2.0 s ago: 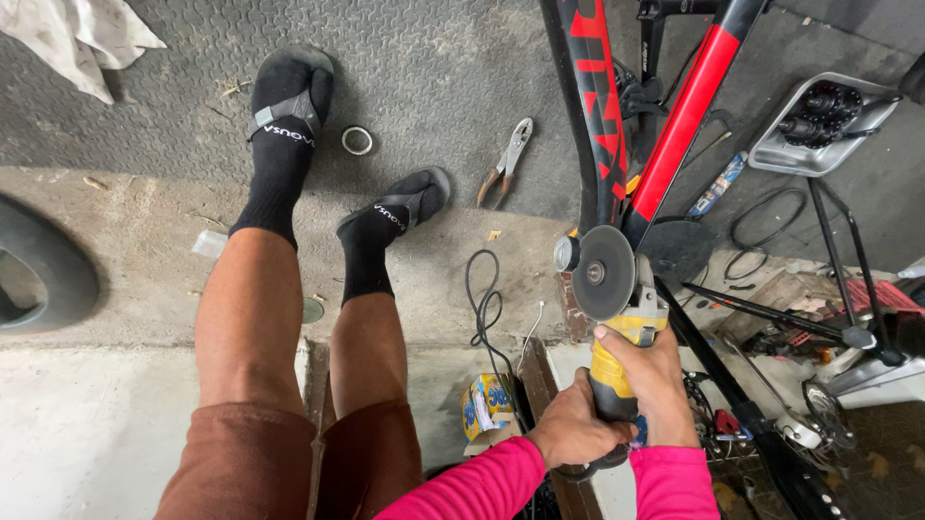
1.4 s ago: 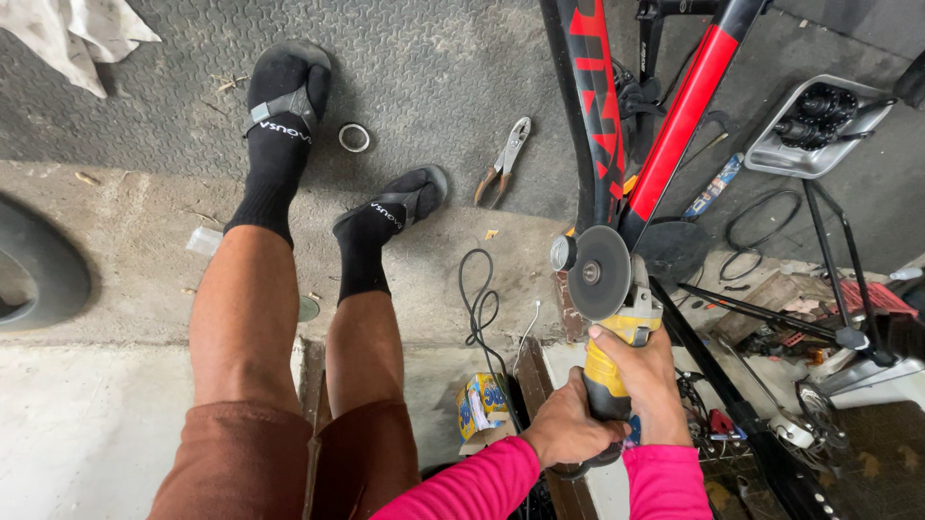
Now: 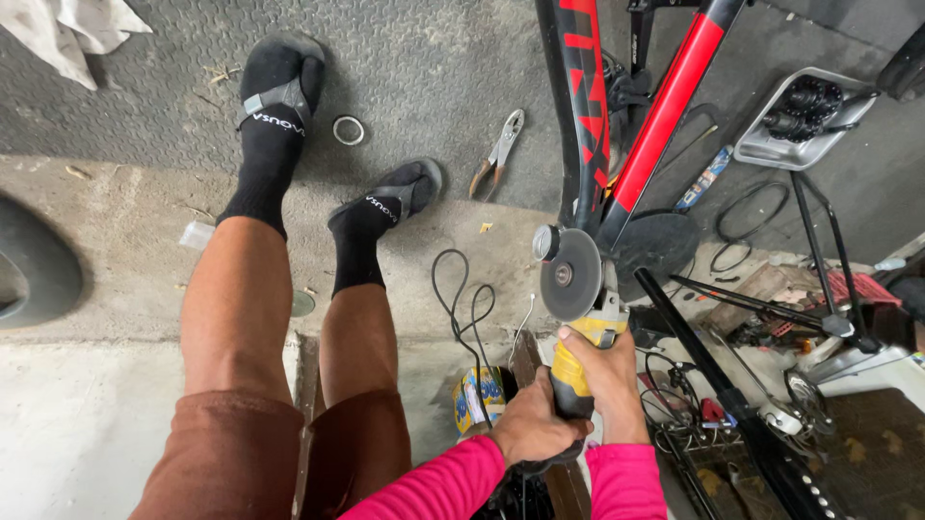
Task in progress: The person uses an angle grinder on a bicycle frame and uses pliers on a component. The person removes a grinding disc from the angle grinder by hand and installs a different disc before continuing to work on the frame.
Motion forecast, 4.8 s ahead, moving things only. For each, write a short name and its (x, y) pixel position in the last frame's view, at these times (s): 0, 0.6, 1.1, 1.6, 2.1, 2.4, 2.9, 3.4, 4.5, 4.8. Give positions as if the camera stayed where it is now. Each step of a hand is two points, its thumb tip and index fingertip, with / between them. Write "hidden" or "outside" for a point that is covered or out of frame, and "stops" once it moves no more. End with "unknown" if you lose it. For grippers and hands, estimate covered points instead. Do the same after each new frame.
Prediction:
yellow angle grinder: (584, 347) (585, 343) (585, 347) (584, 342) (586, 342) (587, 339) (590, 337) (590, 338) (590, 339) (586, 385)
left hand: (587, 431)/(557, 389) (592, 428)/(560, 386) (594, 426)/(563, 386) (593, 426)/(563, 385) (593, 424)/(562, 385) (595, 423)/(563, 384) (598, 421)/(567, 382) (599, 421)/(569, 383) (598, 421)/(566, 383) (588, 465)/(555, 421)
right hand: (564, 335)/(579, 318) (566, 332)/(581, 314) (566, 330)/(582, 312) (567, 328)/(581, 312) (566, 327)/(583, 311) (567, 326)/(585, 311) (570, 325)/(586, 309) (568, 327)/(579, 313) (570, 327)/(583, 311) (570, 372)/(593, 352)

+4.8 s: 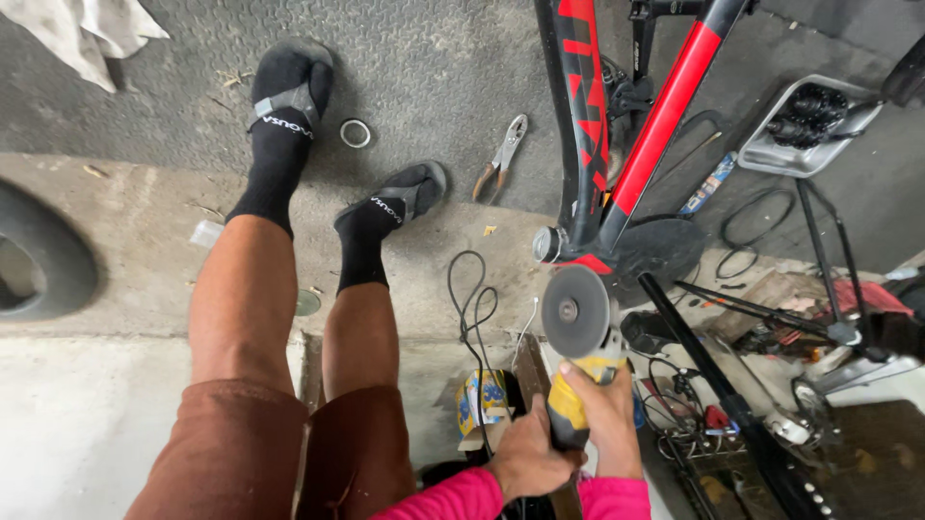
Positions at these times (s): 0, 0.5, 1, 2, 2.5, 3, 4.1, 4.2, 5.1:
yellow angle grinder: (580, 378) (580, 464) (531, 391) (488, 281) (481, 280) stops
left hand: (580, 455)/(550, 414) outside/(538, 476) (487, 452)/(480, 399) (397, 329)/(392, 315) (395, 328)/(387, 312) (418, 266)/(409, 249) outside/(1, 341) (56, 336)/(60, 333) (279, 229)/(242, 245)
right hand: (565, 366)/(588, 347) (623, 479)/(568, 430) (497, 383)/(505, 371) (470, 273)/(482, 272) (464, 277)/(469, 277) (500, 332)/(509, 326) outside outside (738, 20)/outside

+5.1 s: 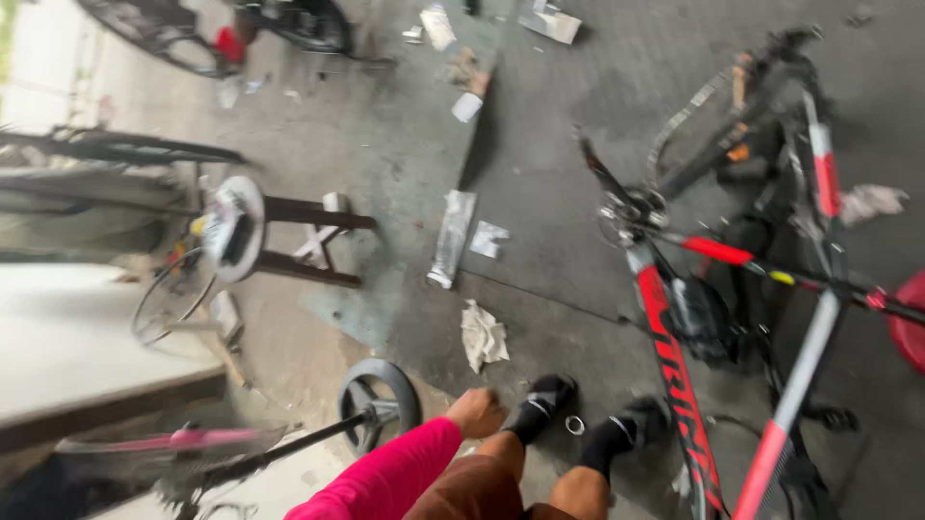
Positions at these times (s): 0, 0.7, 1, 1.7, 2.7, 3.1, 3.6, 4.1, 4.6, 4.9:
red and black bicycle frame: (673, 368) (673, 368) (653, 368) (645, 352) (745, 393) (658, 371) (593, 379) (633, 374) stops
black handlebar with stem: (791, 465) (791, 465) (764, 436) (776, 498) outside outside (626, 473) (601, 440) (581, 400) (519, 382)
left hand: (516, 414)/(504, 418) (791, 408)/(766, 382) (814, 396)/(791, 390) (766, 360)/(755, 361) (678, 301)/(683, 306) (589, 320)/(587, 329) (558, 317)/(554, 320) (572, 336)/(569, 345) (526, 351)/(526, 353) (494, 347)/(496, 347)
right hand: (677, 392)/(678, 385) outside (771, 443)/(799, 440) (779, 475)/(793, 469) outside outside (592, 464)/(614, 455) (586, 438)/(605, 430) (572, 408)/(588, 395) (514, 402)/(543, 390)

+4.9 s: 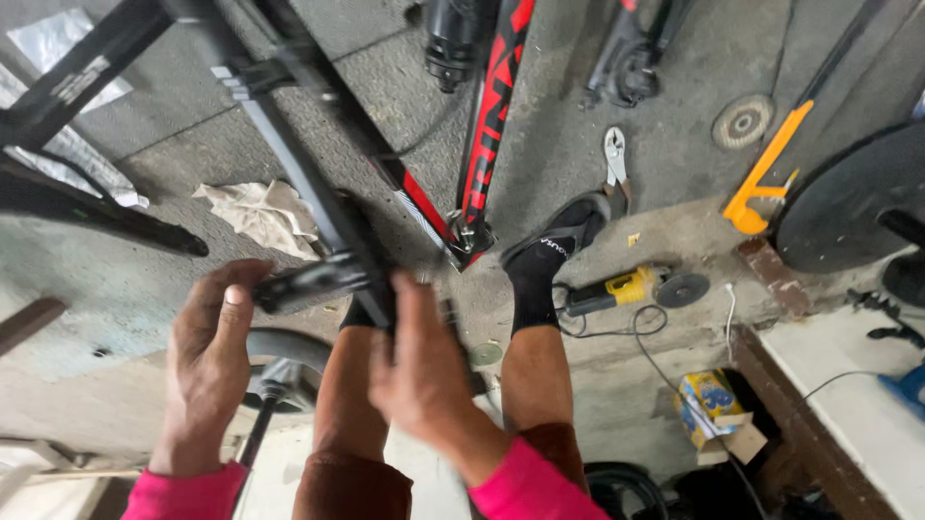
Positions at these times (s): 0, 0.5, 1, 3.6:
black handlebar with stem: (361, 272) (255, 218) (222, 168) (272, 223)
left hand: (246, 285)/(261, 265) (306, 199)/(255, 175) (292, 176)/(241, 154) (334, 180)/(320, 174)
right hand: (380, 331)/(404, 265) (382, 337)/(371, 301) (610, 309)/(628, 315) (675, 273)/(698, 272)

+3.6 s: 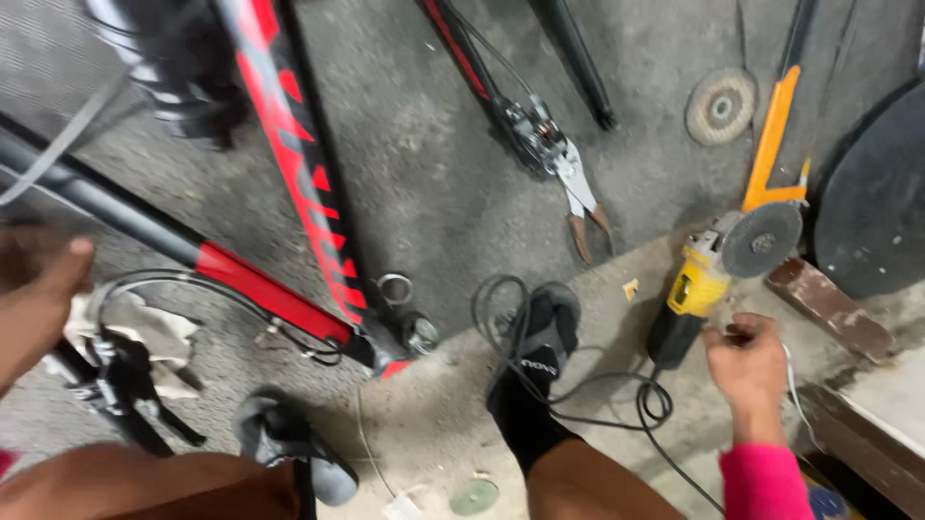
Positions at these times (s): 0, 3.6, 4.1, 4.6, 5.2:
red and black bicycle frame: (296, 152) hidden (289, 205) (413, 145) (413, 145)
orange-handled pliers: (581, 202) (477, 350) (617, 378) (584, 340) (587, 384)
silver and red headset ring: (421, 335) (413, 349) (554, 331) (553, 278) (577, 306)
right hand: (700, 320)/(732, 313) (493, 363)/(473, 323) (623, 413)/(635, 383) (575, 374)/(584, 365) (590, 437)/(576, 432)

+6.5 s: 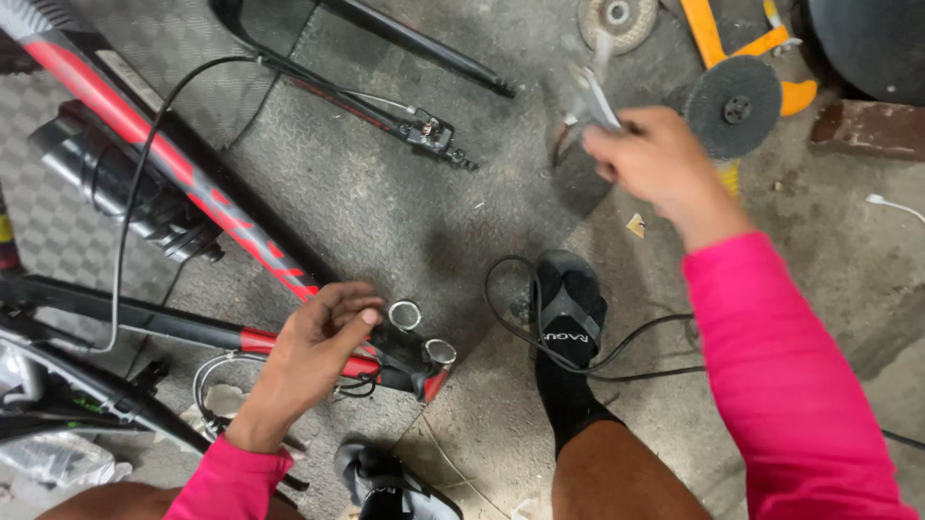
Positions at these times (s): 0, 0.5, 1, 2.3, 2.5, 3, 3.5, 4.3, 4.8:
yellow angle grinder: (723, 162) (723, 162) (704, 182) hidden hidden (568, 346) (559, 325) (554, 279) (556, 278)
red and black bicycle frame: (188, 170) (188, 170) (205, 204) (280, 213) (297, 222) (297, 222) (297, 222) (292, 249) (351, 215)
orange-handled pliers: (596, 113) (522, 99) stops
left hand: (373, 316)/(375, 289) (283, 297)/(274, 284) (306, 260)/(303, 248) (281, 225)/(282, 217) (486, 373)/(488, 345) (602, 448)/(568, 379) (594, 439)/(562, 385) (201, 299)/(223, 311) (277, 271)/(282, 275)
right hand: (584, 144)/(582, 148) (730, 223)/(761, 207) (681, 216)/(700, 199) outside outside (566, 351)/(559, 306) (553, 312)/(571, 300) (525, 313)/(538, 250) (528, 315)/(541, 255)

